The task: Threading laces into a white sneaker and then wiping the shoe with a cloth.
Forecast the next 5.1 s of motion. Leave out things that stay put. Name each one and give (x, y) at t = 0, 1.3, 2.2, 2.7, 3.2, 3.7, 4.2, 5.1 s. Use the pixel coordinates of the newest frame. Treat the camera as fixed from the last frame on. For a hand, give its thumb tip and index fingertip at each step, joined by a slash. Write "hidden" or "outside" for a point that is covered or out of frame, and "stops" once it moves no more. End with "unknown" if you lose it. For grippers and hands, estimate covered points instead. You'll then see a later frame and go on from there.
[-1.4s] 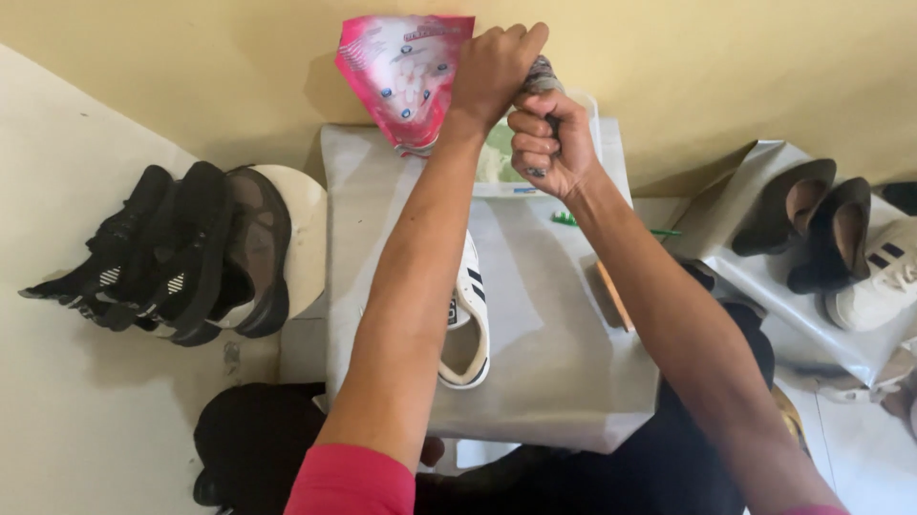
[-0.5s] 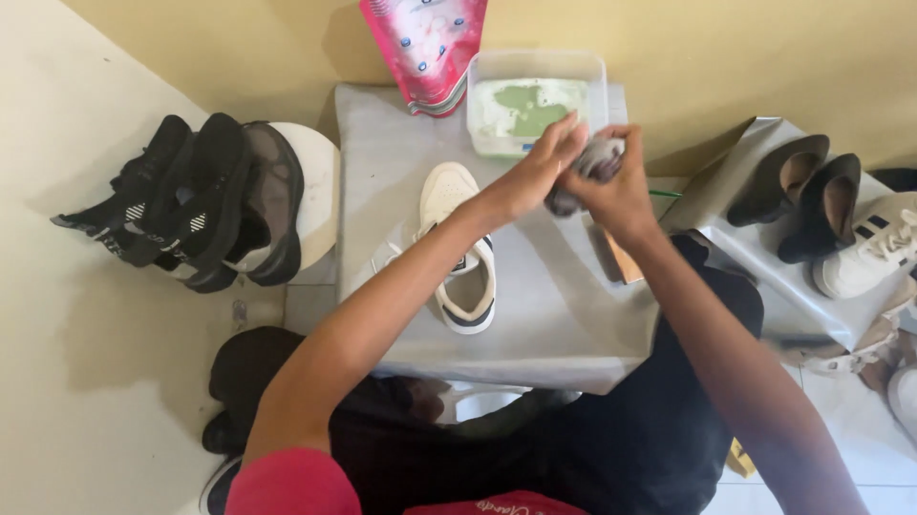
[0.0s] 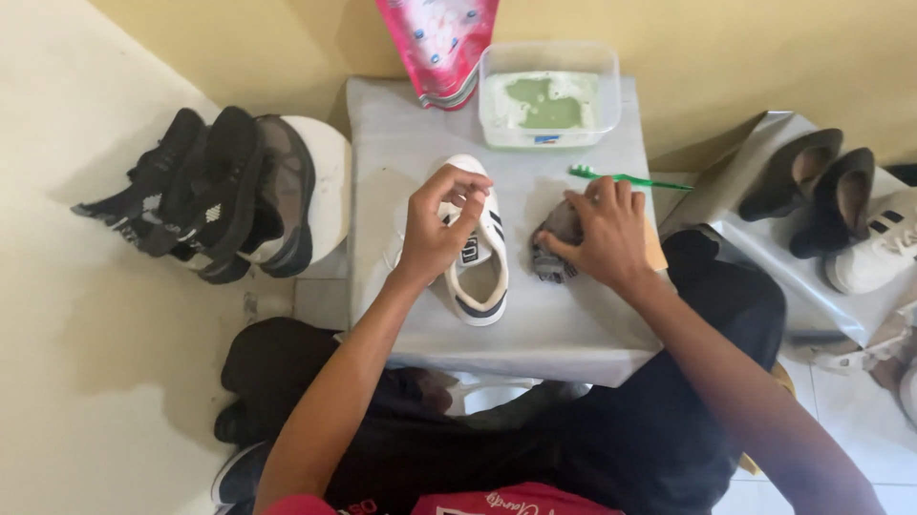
white shoelace: (453, 217) (388, 246) (453, 191) (459, 188) (454, 189) (414, 183) (403, 182) (443, 180)
left hand: (481, 191)/(487, 182) (408, 218)/(409, 216) (434, 218)/(431, 223) (395, 198)/(398, 227) (340, 163)/(368, 177) (319, 76)/(364, 54) (408, 112)/(430, 116) (439, 192)/(397, 154)
right hand: (542, 241)/(570, 202) (433, 242)/(435, 220) (623, 36)/(609, 70) outside/(764, 1) outside (620, 33)/(621, 66) (571, 198)/(560, 226) (480, 223)/(484, 218)

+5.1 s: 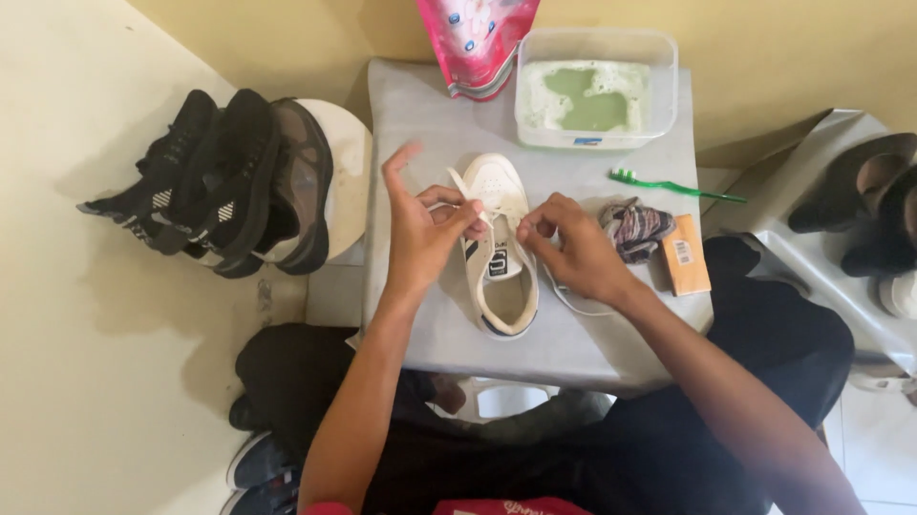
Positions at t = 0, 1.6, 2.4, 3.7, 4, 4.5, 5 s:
white shoelace: (496, 219) (514, 214) (522, 207) (475, 223) (480, 219) (464, 222) (466, 239)
left hand: (477, 207)/(431, 160) (471, 220)/(467, 222) (504, 256)/(472, 208) (473, 244)/(472, 220) (470, 230)/(472, 223) (408, 217)/(417, 220) (260, 404)/(200, 429)
right hand: (518, 238)/(521, 232) (811, 115)/(814, 114) (544, 156)/(535, 166) (484, 233)/(484, 232) (485, 238)/(484, 235) (497, 252)/(515, 208) (497, 247)/(517, 209)

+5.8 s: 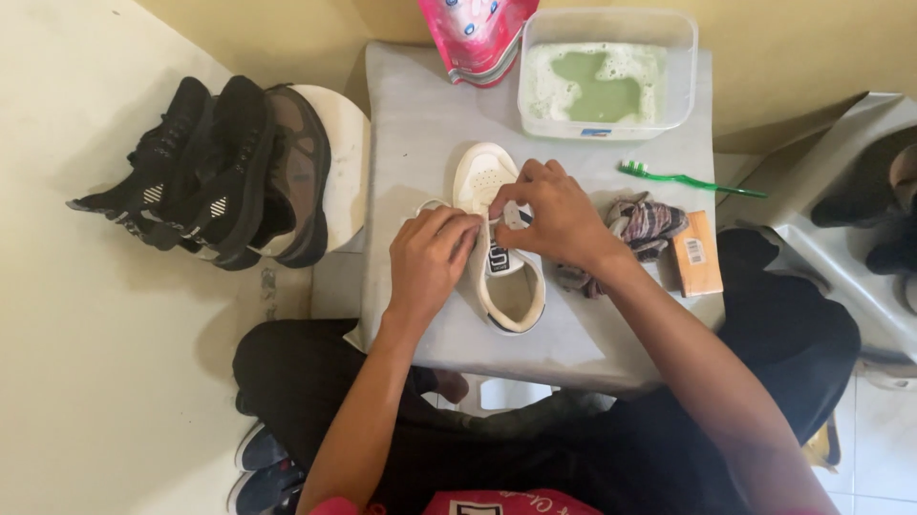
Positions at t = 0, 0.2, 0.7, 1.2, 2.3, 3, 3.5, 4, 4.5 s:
right hand: (497, 232)/(498, 216) (501, 230)/(499, 218) (495, 224)/(500, 220) (501, 226)/(500, 217) (496, 232)/(501, 219) (506, 223)/(500, 218) (496, 231)/(498, 221) (509, 214)/(503, 219) (502, 217)/(499, 219)

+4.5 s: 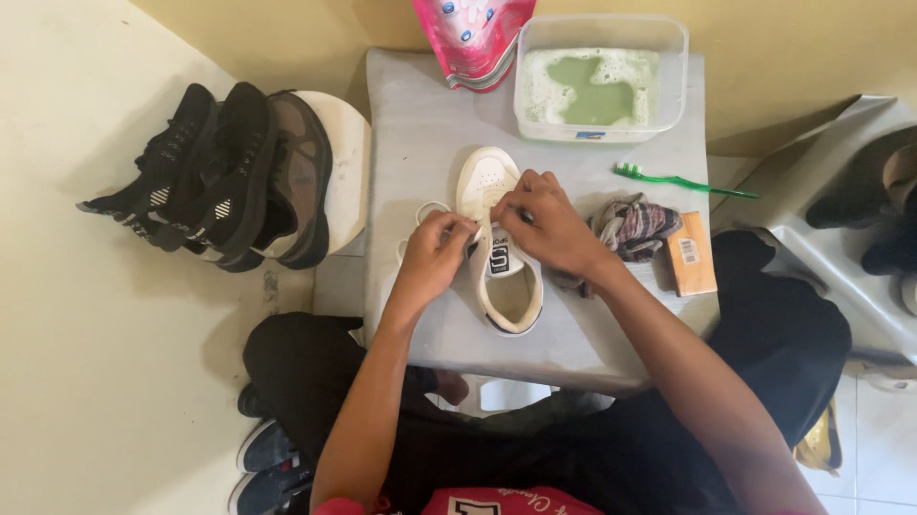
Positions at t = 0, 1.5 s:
right hand: (498, 218)/(495, 219) (505, 259)/(520, 219)

